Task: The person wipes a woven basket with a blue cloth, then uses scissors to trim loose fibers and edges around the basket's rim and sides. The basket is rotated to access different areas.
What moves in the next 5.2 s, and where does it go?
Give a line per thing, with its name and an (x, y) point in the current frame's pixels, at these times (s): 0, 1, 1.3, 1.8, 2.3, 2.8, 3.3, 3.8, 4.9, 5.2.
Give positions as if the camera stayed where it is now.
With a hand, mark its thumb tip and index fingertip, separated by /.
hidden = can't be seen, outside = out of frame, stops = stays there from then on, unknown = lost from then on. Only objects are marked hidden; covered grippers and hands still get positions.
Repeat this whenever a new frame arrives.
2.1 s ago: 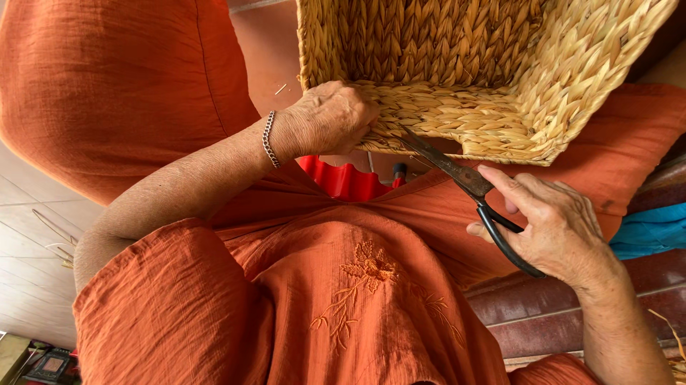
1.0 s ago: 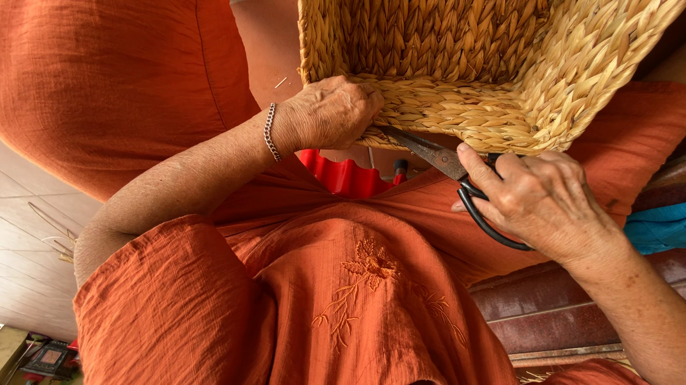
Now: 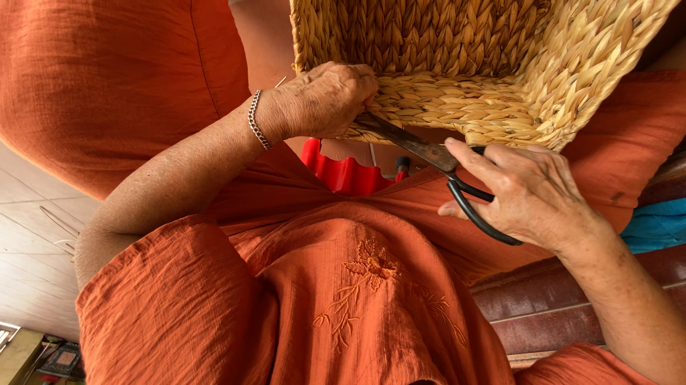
woven rectangular basket: (457, 51) (458, 42) (457, 49) (456, 49) (455, 50) (456, 50) (452, 53) (444, 54) outside outside
black-handled scissors: (441, 159) (516, 142) (503, 148) (483, 155) (499, 153) (488, 156) (513, 158) (574, 179) (628, 202) (651, 194)
left hand: (356, 109)/(363, 101) (345, 37)/(375, 24) (352, 78)/(360, 72) (362, 105)/(360, 93) (358, 105)/(363, 99) (372, 105)/(373, 110) (374, 115)/(383, 94) (371, 115)/(375, 108) (618, 82)/(621, 27) outside
right hand: (447, 216)/(452, 141) (504, 206)/(533, 125) (496, 210)/(526, 133) (479, 216)/(505, 141) (490, 214)/(518, 141) (479, 213)/(507, 142) (505, 214)/(534, 143) (549, 232)/(590, 162) (637, 257)/(599, 218) (669, 262)/(622, 181)

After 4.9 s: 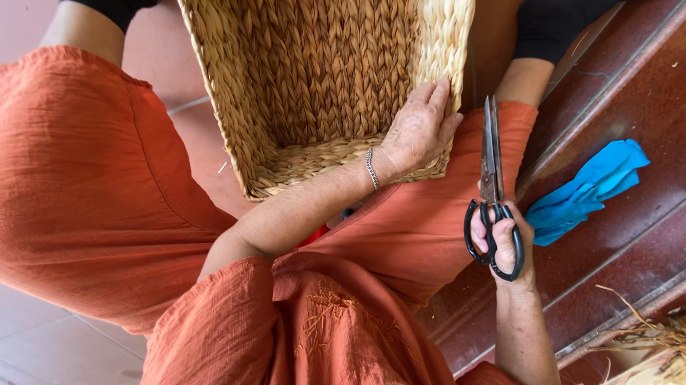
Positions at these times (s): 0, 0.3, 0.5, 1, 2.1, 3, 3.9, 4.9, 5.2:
woven rectangular basket: (332, 75) (323, 63) (321, 55) (316, 49) (328, 42) (328, 42) outside (424, 77) (448, 133)
black-handled scissors: (492, 190) (498, 180) (500, 157) (484, 101) (452, 122) (496, 164) outside outside (644, 188)
left hand: (457, 114)/(444, 82) (440, 23)/(439, 29) outside outside (364, 25)/(368, 23) (302, 106)/(302, 87) outside outside (179, 25)/outside
right hand: (508, 227)/(484, 209) (521, 222)/(484, 177) (524, 201)/(483, 149) (515, 126)/(465, 101) (471, 147)/(440, 136) (499, 194)/(475, 162) outside (677, 167)/(684, 93) (618, 219)/(603, 158)

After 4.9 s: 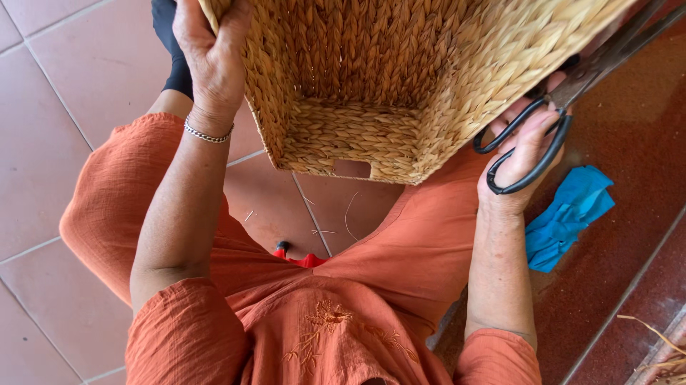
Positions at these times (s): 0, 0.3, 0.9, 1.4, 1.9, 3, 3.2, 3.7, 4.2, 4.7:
woven rectangular basket: (375, 64) (392, 89) (370, 147) (337, 190) (340, 183) (334, 183) (334, 185) (333, 171) (347, 170) (365, 171)
black-handled scissors: (568, 91) (550, 144) (443, 273) (427, 302) (498, 347) (490, 320) (490, 321) (556, 325) (523, 313) (534, 291)
left hand: (241, 8)/(234, 4) (257, 51)/(232, 8) (229, 127)/(222, 112) (208, 208)/(165, 183) (377, 311)/(364, 248) (417, 296)/(419, 255) (418, 297)/(420, 256) (404, 273)/(402, 247) (392, 263)/(401, 230) (256, 233)/(289, 196)
right hand: (552, 117)/(550, 83) (537, 163)/(523, 134) (440, 252)/(451, 230) (417, 294)/(438, 256) (466, 367)/(520, 337) (463, 340)/(518, 307) (464, 338)/(517, 307) (525, 354)/(561, 306) (493, 330)/(531, 294) (510, 326)/(540, 278)

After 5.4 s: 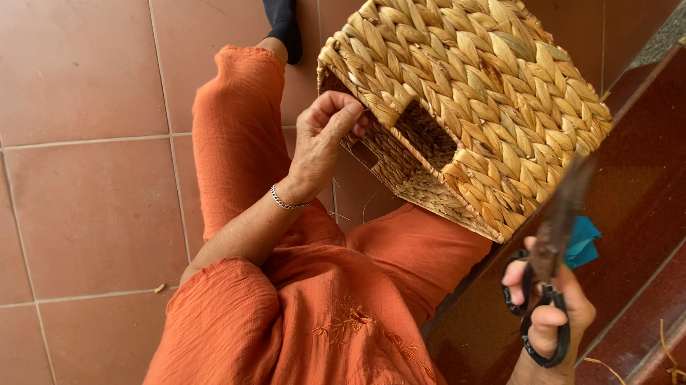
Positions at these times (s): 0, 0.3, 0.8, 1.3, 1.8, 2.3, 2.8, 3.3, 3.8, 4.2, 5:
woven rectangular basket: (463, 107) (455, 101) (445, 90) (449, 93) (457, 98) (460, 107) (459, 106) (494, 94) (465, 50) (454, 51) (450, 55)
black-handled scissors: (547, 260) (460, 223) (450, 210) (437, 192) (466, 224) (602, 223) (559, 225) (558, 236) (537, 179) (530, 147) (526, 142)
left hand: (352, 107)/(359, 109) (355, 109)/(361, 114) (353, 105)/(357, 111) (353, 109)/(358, 116) (345, 100)/(354, 97) (344, 47)/(373, 35) (375, 52)/(387, 31) (448, 43)/(464, 8) (440, 34)/outside (427, 38)/outside (430, 39)/outside
right hand: (550, 316)/(533, 244) (488, 268)/(459, 222) (476, 247)/(449, 224) (445, 223)/(435, 196) (474, 276)/(473, 213) (599, 267)/(575, 220) (520, 241)/(534, 221) (500, 239)/(536, 223) (496, 194)/(555, 179) (487, 162)/(551, 146) (486, 154)/(551, 136)

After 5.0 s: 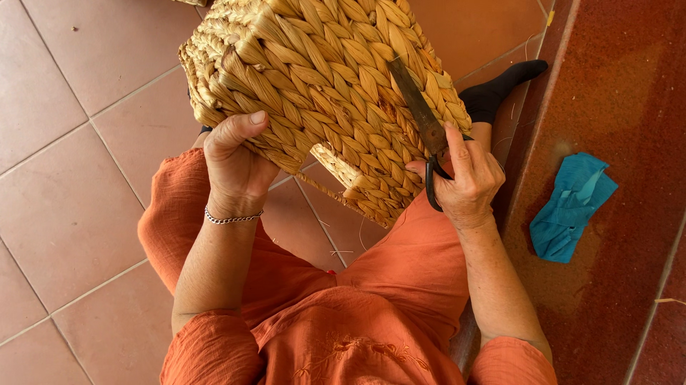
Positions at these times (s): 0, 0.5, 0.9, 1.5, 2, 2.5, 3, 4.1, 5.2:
woven rectangular basket: (324, 94) (324, 95) (321, 95) (345, 94) (357, 105) (335, 117) (345, 166) (329, 173) (325, 174)
black-handled scissors: (432, 137) (429, 139) (477, 131) (468, 175) (425, 214) (403, 204) (427, 221) (412, 232) (359, 235)
left hand: (260, 116)/(264, 71) (260, 114)/(264, 69) (259, 114)/(262, 69) (267, 123)/(310, 99) (329, 186)/(363, 176) (309, 201)/(327, 188) (322, 236)/(327, 208) (295, 211)/(302, 208) (293, 215)/(294, 201)
right hand: (404, 163)/(450, 123) (404, 167)/(442, 122) (459, 157)/(478, 119) (450, 180)/(450, 179) (411, 213)/(413, 213) (394, 201)/(403, 194) (411, 235)/(432, 209) (399, 252)/(414, 225) (362, 258)/(363, 224)

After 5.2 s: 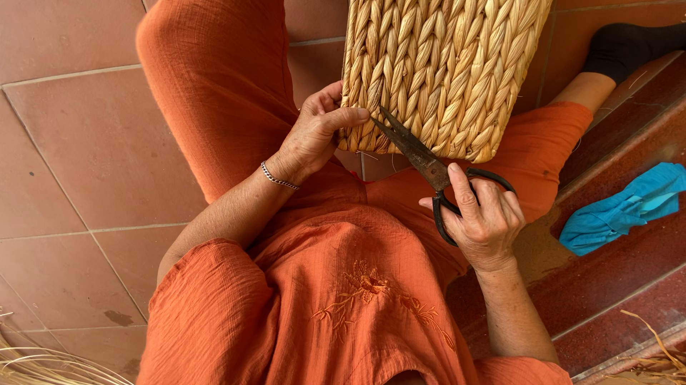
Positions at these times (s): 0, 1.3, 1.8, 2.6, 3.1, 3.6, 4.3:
woven rectangular basket: (439, 70) (438, 68) (437, 67) (437, 65) (438, 56) (449, 34) outside
black-handled scissors: (435, 173) (426, 175) (436, 171) (426, 166) (522, 176) (499, 172) (501, 157)
left hand: (364, 111)/(370, 88) (363, 105)/(370, 83) (366, 105)/(371, 86) (366, 107)/(372, 90) (373, 96)/(376, 92) (379, 89)/(384, 87) outside
right hand: (421, 199)/(455, 165) (411, 208)/(438, 168) (411, 208)/(452, 162) (409, 193)/(443, 148) (500, 194)/(534, 153) (469, 190)/(508, 152) (477, 179)/(512, 141)

